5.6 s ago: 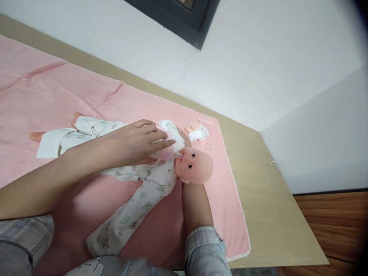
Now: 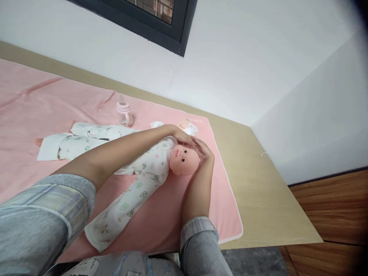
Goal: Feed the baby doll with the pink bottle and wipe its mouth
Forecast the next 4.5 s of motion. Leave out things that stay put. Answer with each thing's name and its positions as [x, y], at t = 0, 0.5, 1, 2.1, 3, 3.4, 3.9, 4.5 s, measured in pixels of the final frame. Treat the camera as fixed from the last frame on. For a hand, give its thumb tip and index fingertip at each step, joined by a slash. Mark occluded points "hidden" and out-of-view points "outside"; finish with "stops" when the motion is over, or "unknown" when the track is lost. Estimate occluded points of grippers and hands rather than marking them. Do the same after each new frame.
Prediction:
folded white wipe: [189, 130] [184, 131] [186, 131] [170, 149] [171, 147] [173, 145] [175, 143] [175, 148]
left hand: [193, 147]/[192, 151] [176, 133]/[180, 133] [177, 130]/[179, 119] [172, 154]/[174, 153] [171, 149]/[172, 151] [172, 147]/[166, 148] [174, 146]/[175, 147] [176, 151]/[175, 152]
right hand: [194, 138]/[189, 137] [193, 136]/[188, 134] [198, 131]/[192, 132] [190, 138]/[186, 137] stops

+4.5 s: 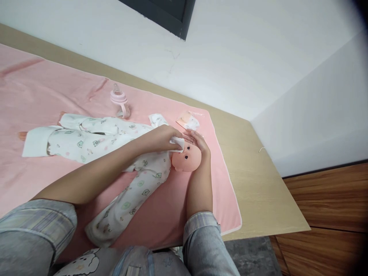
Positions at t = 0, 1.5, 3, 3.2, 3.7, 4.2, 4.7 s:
folded white wipe: [178, 144] [176, 146] [177, 145] [178, 144] [172, 128] [168, 126] [182, 122]
left hand: [179, 147]/[178, 148] [173, 150]/[173, 152] [179, 148]/[180, 150] [178, 148]/[179, 150] [176, 130]/[180, 124] [168, 124]/[173, 117] [167, 125]/[171, 114]
right hand: [191, 131]/[188, 130] [190, 131]/[188, 131] [190, 131]/[188, 130] [191, 131]/[188, 130] [190, 131]/[188, 130] [184, 129]/[180, 131] [190, 124]/[186, 126]

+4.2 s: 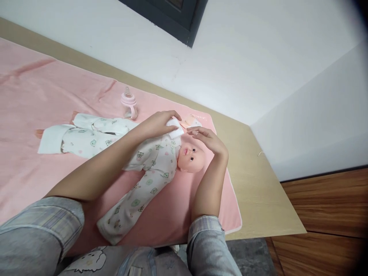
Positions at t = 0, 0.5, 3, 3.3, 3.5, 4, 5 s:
pink baby bottle: [130, 104] [130, 104] [129, 105] [128, 103] [135, 96] [179, 122] [214, 128]
clear bottle cap: hidden hidden [204, 139] [207, 139] [213, 133] [205, 113] [225, 122]
folded white wipe: [175, 128] [189, 125] [190, 130] stops
left hand: [176, 127]/[181, 120] [176, 127]/[179, 118] [141, 109]/[125, 98] [137, 106]/[121, 92] [139, 103]/[132, 85] [179, 130]/[183, 109] [187, 159]/[195, 147]
right hand: [192, 132]/[187, 134] [197, 127]/[193, 129] [198, 143]/[196, 136] [202, 140]/[208, 133] [207, 132]/[214, 128] [197, 118]/[210, 97] [213, 125]/[236, 111]

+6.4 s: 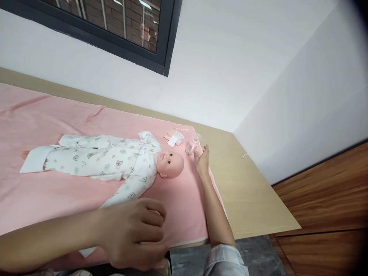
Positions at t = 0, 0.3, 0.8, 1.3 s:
left hand: [161, 256]/[161, 254] [110, 174]/[119, 166] [93, 170]/[85, 172] [90, 162]/[88, 170]
right hand: [197, 150]/[207, 144] [190, 165]/[201, 155] [183, 169]/[193, 157] [182, 169]/[193, 159]

